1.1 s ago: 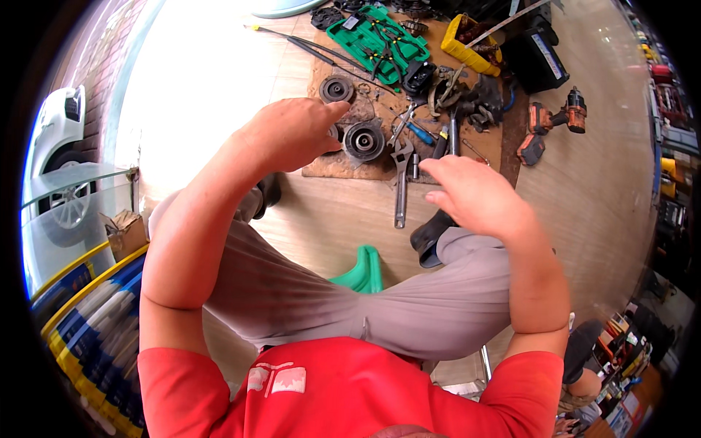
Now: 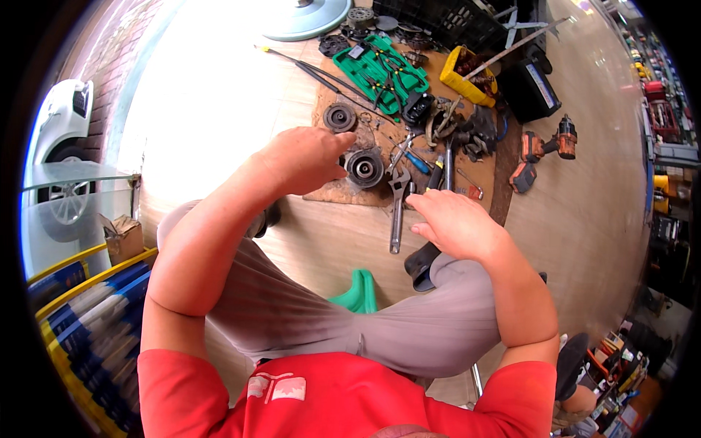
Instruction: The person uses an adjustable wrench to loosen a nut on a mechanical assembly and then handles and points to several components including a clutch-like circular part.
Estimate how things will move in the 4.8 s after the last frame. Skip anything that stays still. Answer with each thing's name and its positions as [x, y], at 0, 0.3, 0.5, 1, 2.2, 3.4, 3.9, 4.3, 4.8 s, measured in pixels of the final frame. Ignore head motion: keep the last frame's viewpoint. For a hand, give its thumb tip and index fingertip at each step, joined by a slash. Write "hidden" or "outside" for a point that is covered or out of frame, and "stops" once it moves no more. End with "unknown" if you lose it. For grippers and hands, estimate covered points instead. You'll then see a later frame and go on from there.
left hand: [336, 172]/[345, 141] [336, 174]/[347, 141] [336, 174]/[345, 142] [338, 174]/[343, 145] [352, 178]/[347, 152] [354, 177]/[350, 152] [357, 178]/[350, 152] [344, 159]/[350, 130] [332, 154]/[331, 128]
right hand: [417, 228]/[421, 211] [417, 229]/[421, 210] [417, 230]/[422, 211] [420, 230]/[419, 205] [426, 227]/[422, 199] [422, 226]/[419, 199] [417, 207]/[417, 193] [421, 201]/[429, 196] [417, 183]/[417, 176]

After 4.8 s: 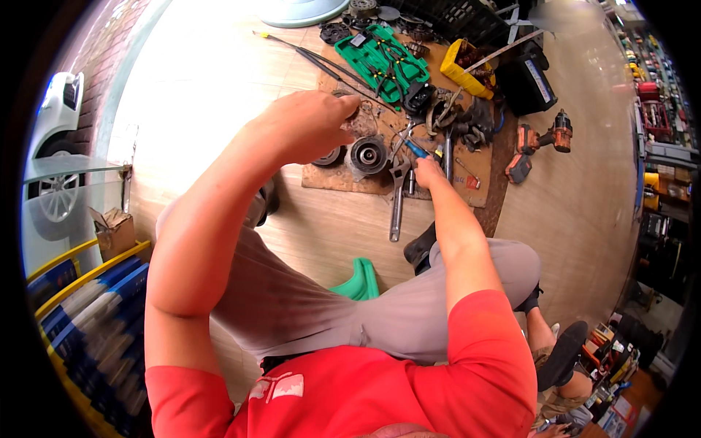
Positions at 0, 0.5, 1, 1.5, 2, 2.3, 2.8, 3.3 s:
blue-handled screwdriver: [416, 149] [414, 141] [408, 136] [410, 179] [397, 105] [398, 88] [363, 82] [342, 133]
metal-handled hammer: [448, 155] [448, 155] [448, 155] [448, 155] [448, 159] [443, 159] [471, 154] [430, 185]
left hand: [347, 136]/[345, 110] [353, 137]/[361, 106] [364, 138]/[378, 105] [396, 150]/[402, 122] [370, 108]/[369, 87] [362, 100]/[365, 80] [383, 78]/[371, 60] [424, 106]/[446, 98]
right hand: [417, 171]/[416, 164] [413, 160]/[411, 156] [407, 131]/[406, 126] [476, 117]/[439, 109] [439, 179]/[449, 182] [435, 178]/[442, 179] [456, 166]/[456, 174] [416, 219]/[409, 203]

